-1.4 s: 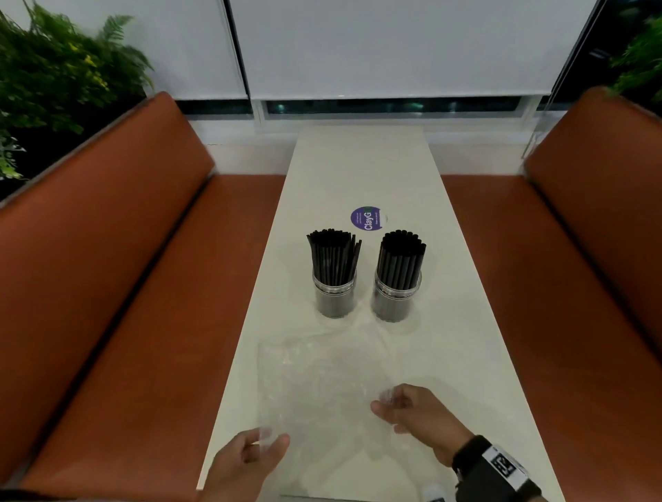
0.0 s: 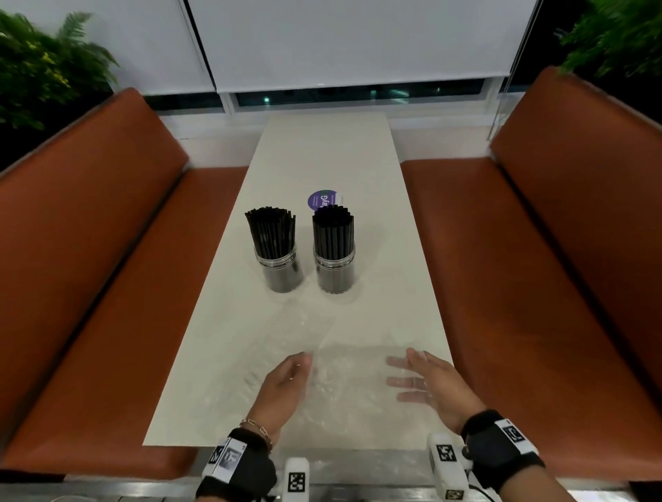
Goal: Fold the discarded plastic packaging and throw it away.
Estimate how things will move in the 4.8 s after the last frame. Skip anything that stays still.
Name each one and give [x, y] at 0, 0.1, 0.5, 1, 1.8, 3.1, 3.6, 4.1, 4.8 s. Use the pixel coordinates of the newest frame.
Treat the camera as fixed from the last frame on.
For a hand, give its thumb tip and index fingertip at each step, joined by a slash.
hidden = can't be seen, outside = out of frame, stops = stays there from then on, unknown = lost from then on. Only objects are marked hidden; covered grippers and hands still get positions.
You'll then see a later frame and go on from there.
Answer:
large clear plastic bag: [364, 398] [370, 400] [382, 397] [377, 385] [379, 382] [388, 394] [378, 399] [376, 397] [265, 355]
left hand: [310, 356]/[319, 359] [316, 363]/[323, 367] [333, 355]/[331, 348] [302, 338]/[308, 342] [308, 353]/[315, 356] [309, 438]/[338, 421] [306, 401]/[307, 425] [321, 391]/[296, 374] [197, 397]/[200, 393]
right hand: [409, 348]/[397, 358] [418, 349]/[405, 359] [432, 351]/[426, 376] [442, 349]/[429, 361] [449, 336]/[431, 338] [498, 477]/[441, 407] [443, 393]/[456, 420] [432, 389]/[450, 369] [320, 310]/[332, 295]

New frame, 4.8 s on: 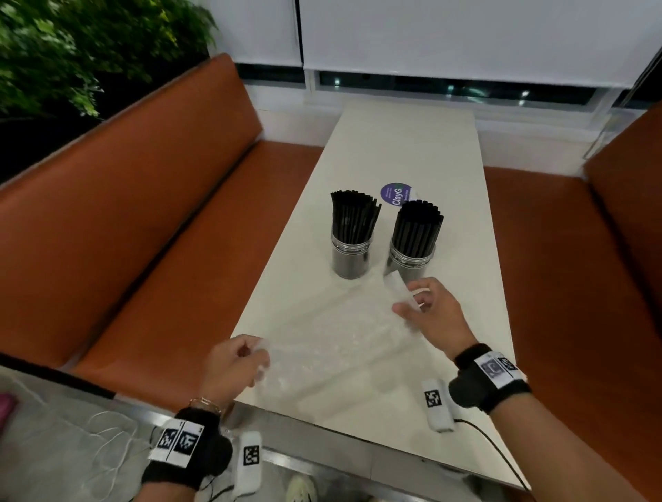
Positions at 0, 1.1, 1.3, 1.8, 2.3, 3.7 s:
large clear plastic bag: [333, 336] [325, 349] [340, 348] [357, 372] [359, 391] hidden
narrow clear plastic wrapper: hidden [319, 348] [334, 348] [355, 375] [357, 392] hidden
left hand: [263, 361]/[267, 358] [323, 336]/[311, 350] [330, 332]/[329, 343] [346, 366]/[350, 349] [355, 375]/[360, 383] unknown
right hand: [394, 305]/[408, 293] [345, 288]/[358, 294] [365, 275]/[396, 266] [369, 367]/[365, 347] [407, 365]/[367, 352] unknown

